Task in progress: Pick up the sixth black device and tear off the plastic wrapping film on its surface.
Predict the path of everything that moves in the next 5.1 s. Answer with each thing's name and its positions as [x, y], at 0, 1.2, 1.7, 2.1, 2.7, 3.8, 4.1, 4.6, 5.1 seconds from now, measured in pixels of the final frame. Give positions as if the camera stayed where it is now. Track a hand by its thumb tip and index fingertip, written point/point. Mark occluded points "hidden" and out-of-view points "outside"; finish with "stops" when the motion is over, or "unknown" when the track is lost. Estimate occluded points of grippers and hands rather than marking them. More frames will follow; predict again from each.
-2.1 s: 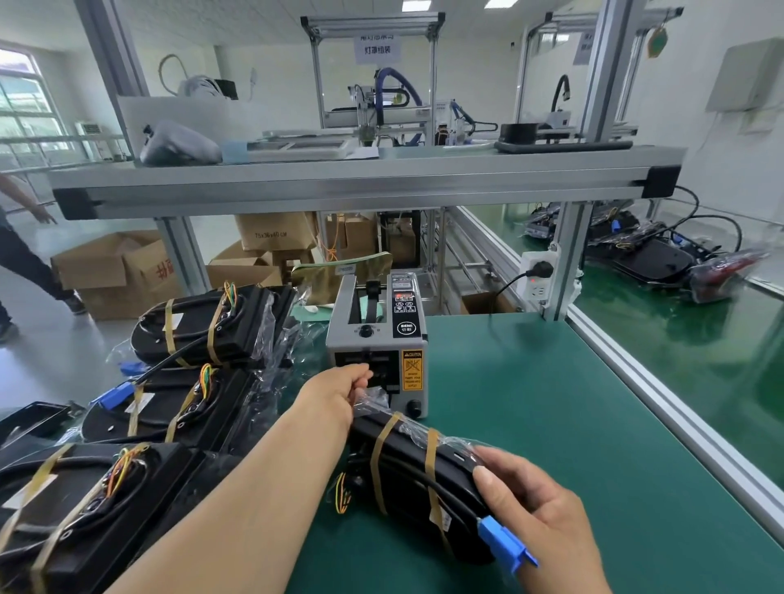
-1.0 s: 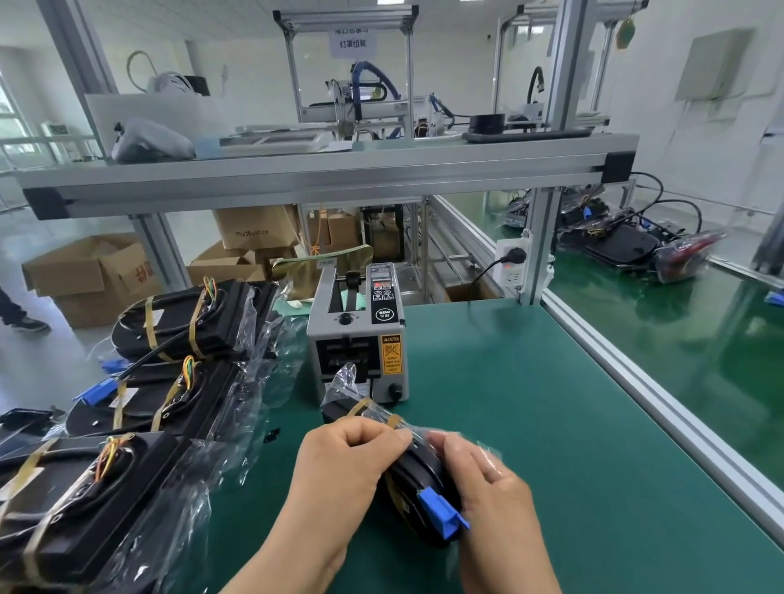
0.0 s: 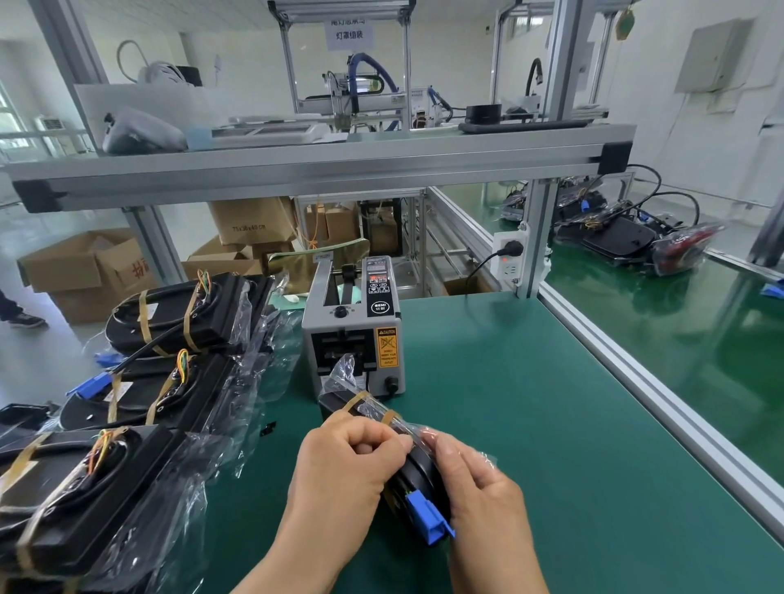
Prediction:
black device with film, rubber bands and blue plug: [398, 475] [401, 475] [396, 458] [390, 460] [395, 458] [419, 453] [424, 453] [419, 459] [421, 461]
left hand: [412, 434]/[407, 444] [400, 441]/[378, 429] [330, 390]/[328, 382] [344, 366]/[348, 372] [322, 368]/[327, 373] [347, 346]/[348, 354] [338, 348]/[333, 351] [371, 376]/[360, 395] [369, 389]/[364, 403]
right hand: [429, 442]/[416, 432] [433, 443]/[416, 433] [418, 467]/[421, 427] [415, 478]/[414, 432] [428, 477]/[422, 432] [443, 494]/[446, 431] [446, 493]/[446, 435] [436, 498]/[441, 436] [436, 499]/[443, 434]

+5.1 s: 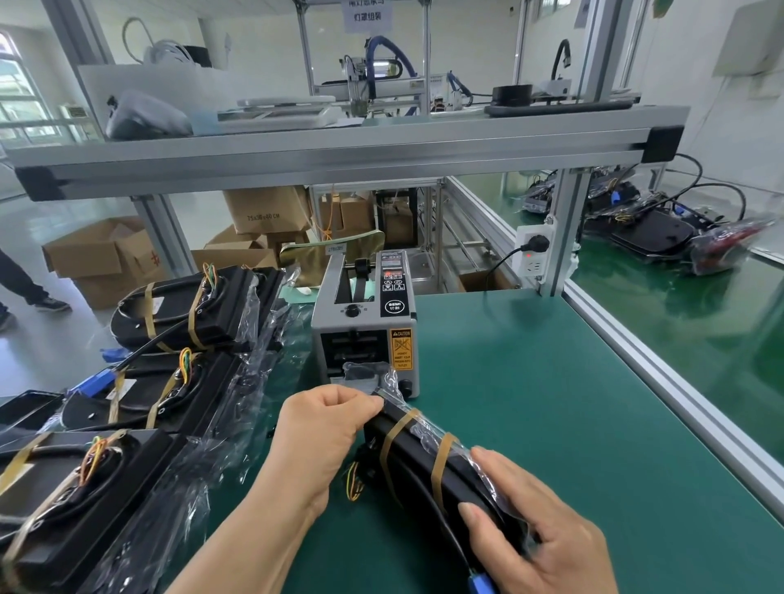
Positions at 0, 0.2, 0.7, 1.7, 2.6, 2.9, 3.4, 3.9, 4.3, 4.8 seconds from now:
black device with film, rubber bands and blue plug: [436, 483] [435, 484] [435, 485] [436, 484] [431, 493] [433, 494] [449, 490] [439, 464] [452, 436] [449, 434]
left hand: [381, 397]/[375, 413] [379, 393]/[373, 414] [378, 394]/[374, 413] [386, 391]/[376, 403] [372, 392]/[375, 394] [372, 393]/[377, 395] [379, 412]/[348, 366] [391, 346]/[397, 350] [347, 353]/[354, 363] [360, 350]/[360, 354]
right hand: [453, 529]/[463, 456] [455, 533]/[461, 461] [460, 533]/[464, 466] [454, 531]/[458, 462] [484, 528]/[450, 428] [333, 448]/[389, 430] [412, 459]/[406, 419] [460, 484]/[432, 397] [452, 449]/[462, 367] [444, 464]/[452, 376]

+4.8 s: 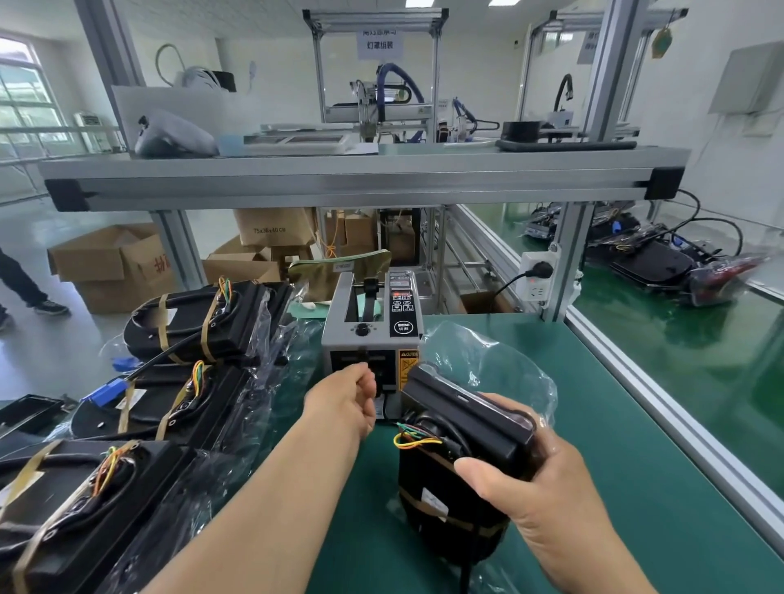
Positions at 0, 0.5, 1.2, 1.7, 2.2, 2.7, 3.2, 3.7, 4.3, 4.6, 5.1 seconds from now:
black device with film, rubber bands and blue plug: [461, 458] [455, 462] [455, 463] [456, 465] [450, 472] [447, 475] [446, 479] stops
left hand: [368, 369]/[368, 372] [363, 375]/[365, 385] [362, 374]/[353, 376] [398, 381]/[392, 400] [430, 405]/[428, 418] [430, 409]/[422, 423] [430, 420]/[409, 402] [415, 395]/[415, 406] [418, 439]/[430, 421] [414, 420]/[409, 432] [409, 428]/[414, 439]
right hand: [456, 488]/[464, 400] [449, 501]/[454, 417] [445, 507]/[450, 418] [447, 508]/[452, 414] [430, 514]/[435, 432] [426, 519]/[430, 434] [420, 517]/[427, 431] stops

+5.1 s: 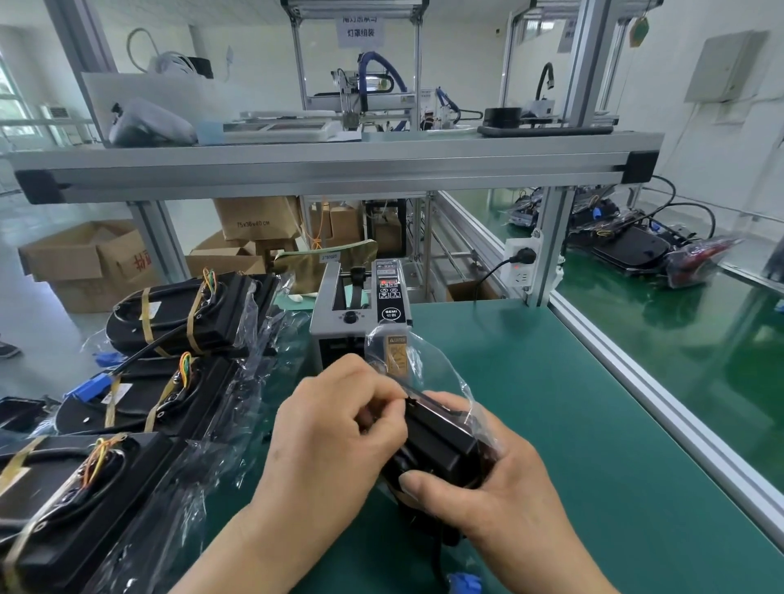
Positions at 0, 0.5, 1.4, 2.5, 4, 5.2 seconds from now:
black device with film, rubber bands and blue plug: [435, 456] [433, 458] [434, 458] [437, 457] [443, 456] [398, 440]
left hand: [398, 406]/[403, 417] [380, 383]/[388, 410] [384, 385]/[389, 408] [412, 427]/[408, 392] [429, 424]/[406, 389] [406, 462]/[417, 411]
right hand: [407, 493]/[410, 410] [406, 490]/[409, 409] [402, 499]/[404, 414] [405, 484]/[412, 406] [435, 491]/[426, 410] [471, 456]/[475, 356]

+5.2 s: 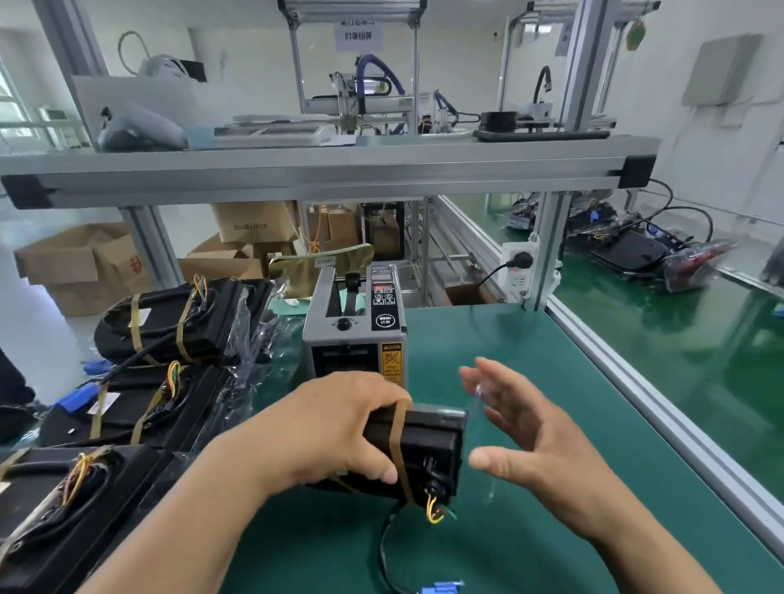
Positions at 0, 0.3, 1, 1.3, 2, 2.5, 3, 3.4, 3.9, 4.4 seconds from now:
black device with film, rubber bands and blue plug: [390, 453] [400, 479] [411, 475] [415, 475] [420, 492] [421, 495] [422, 498] [424, 497] [427, 500] [422, 490]
left hand: [398, 476]/[410, 422] [398, 507]/[420, 431] [344, 363]/[346, 372] [347, 362]/[343, 367] [452, 450]/[442, 467] [446, 462]/[440, 481] [446, 464]/[441, 475] [444, 470]/[427, 447] [469, 491]/[432, 454] [429, 457]/[406, 448]
right hand: [464, 471]/[469, 366] [441, 517]/[421, 454] [472, 530]/[459, 466] [471, 535]/[463, 472] [441, 520]/[442, 470] [443, 524]/[439, 473] [442, 525]/[438, 476] [441, 525]/[437, 476] [441, 530]/[441, 480] [448, 526]/[443, 474]

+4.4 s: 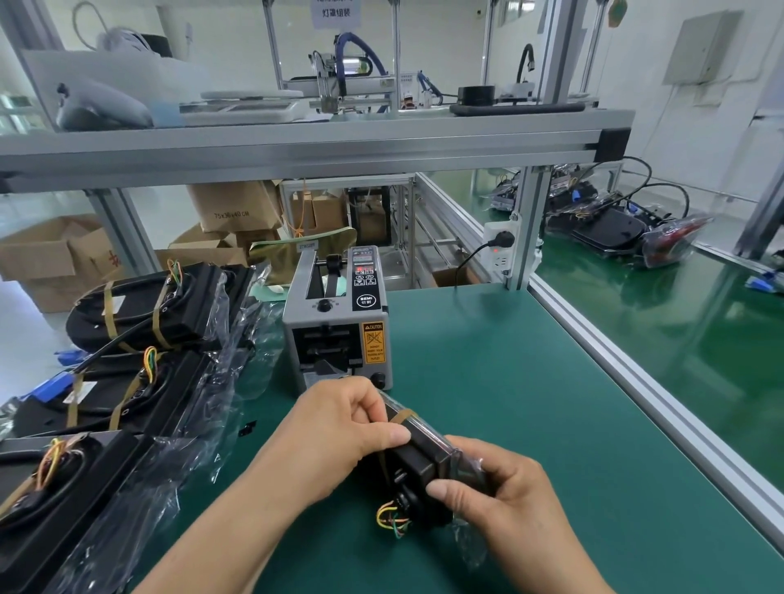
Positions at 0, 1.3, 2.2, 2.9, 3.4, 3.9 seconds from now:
black device with film, rubber bands and blue plug: [402, 461] [385, 440] [395, 442] [396, 447] stops
left hand: [409, 430]/[387, 421] [325, 346]/[328, 353] [327, 342]/[319, 348] [368, 374]/[363, 385] [368, 377]/[365, 388] [354, 374]/[354, 382]
right hand: [427, 493]/[422, 445] [374, 397]/[375, 394] [387, 380]/[388, 395] [395, 374]/[392, 401] [391, 376]/[386, 394] [393, 377]/[390, 405]

